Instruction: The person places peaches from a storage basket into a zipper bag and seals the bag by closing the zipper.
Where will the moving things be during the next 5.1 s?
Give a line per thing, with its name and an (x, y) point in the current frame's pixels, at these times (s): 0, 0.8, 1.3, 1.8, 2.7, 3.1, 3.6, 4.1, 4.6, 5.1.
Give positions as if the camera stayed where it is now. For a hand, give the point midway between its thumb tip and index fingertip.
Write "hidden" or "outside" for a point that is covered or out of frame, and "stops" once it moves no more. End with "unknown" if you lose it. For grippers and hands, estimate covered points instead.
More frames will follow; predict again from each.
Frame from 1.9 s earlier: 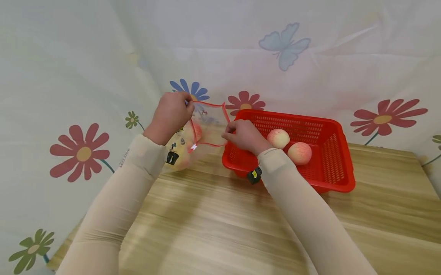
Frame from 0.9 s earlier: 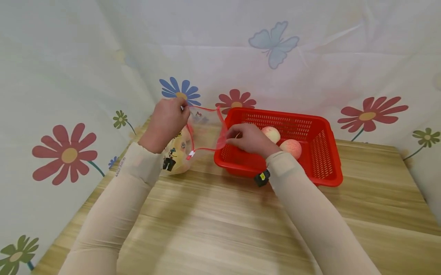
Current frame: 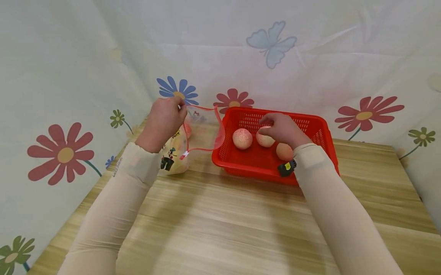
pink and yellow peach: (286, 150) (286, 150) (285, 150) (285, 148) (283, 146) (272, 141) (258, 134) (244, 130) (234, 127) (224, 130)
right hand: (254, 129) (272, 138) (275, 145) unknown

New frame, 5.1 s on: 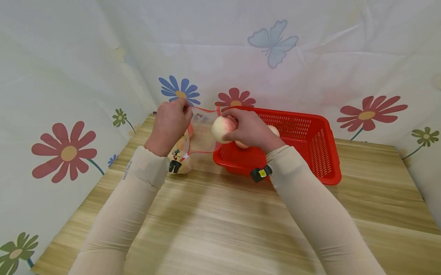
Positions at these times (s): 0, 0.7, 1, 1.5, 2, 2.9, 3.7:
pink and yellow peach: (225, 129) (216, 135) (195, 146) stops
right hand: (218, 127) (211, 133) (213, 131) (217, 131) (224, 126) (235, 115) (235, 119)

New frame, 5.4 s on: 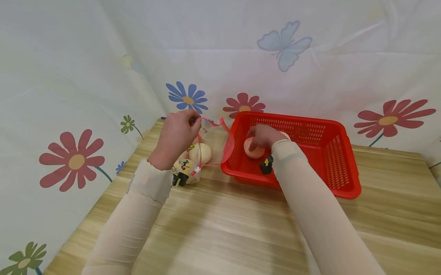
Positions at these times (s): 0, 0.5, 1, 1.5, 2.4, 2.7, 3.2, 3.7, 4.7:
pink and yellow peach: (254, 147) (252, 147) (253, 146) (251, 145) (237, 142) (232, 143) (225, 145) (224, 145) (211, 157)
right hand: (242, 144) (242, 143) (242, 142) (242, 140) (229, 136) (223, 137) (218, 139) (216, 139) (220, 139)

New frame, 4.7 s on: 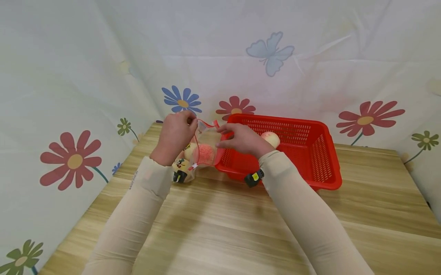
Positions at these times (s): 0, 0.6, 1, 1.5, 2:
pink and yellow peach: (205, 155) (205, 155) (205, 155) (200, 154) (189, 155)
left hand: (194, 122) (194, 122) (192, 122) (173, 112) (157, 112)
right hand: (213, 138) (219, 138) (221, 140) (210, 132) (198, 112)

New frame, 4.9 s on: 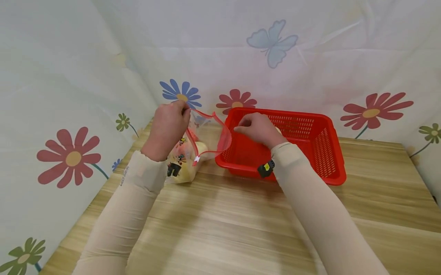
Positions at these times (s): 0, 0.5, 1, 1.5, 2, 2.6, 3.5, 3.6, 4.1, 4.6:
pink and yellow peach: (277, 131) (277, 131) (277, 131) (268, 135) (268, 136) (267, 136) (257, 134) (255, 133) (243, 133) (231, 135)
right hand: (232, 131) (246, 125) (254, 128) (257, 131) (258, 133) (257, 133) (246, 131) (244, 130) (234, 128) (223, 129)

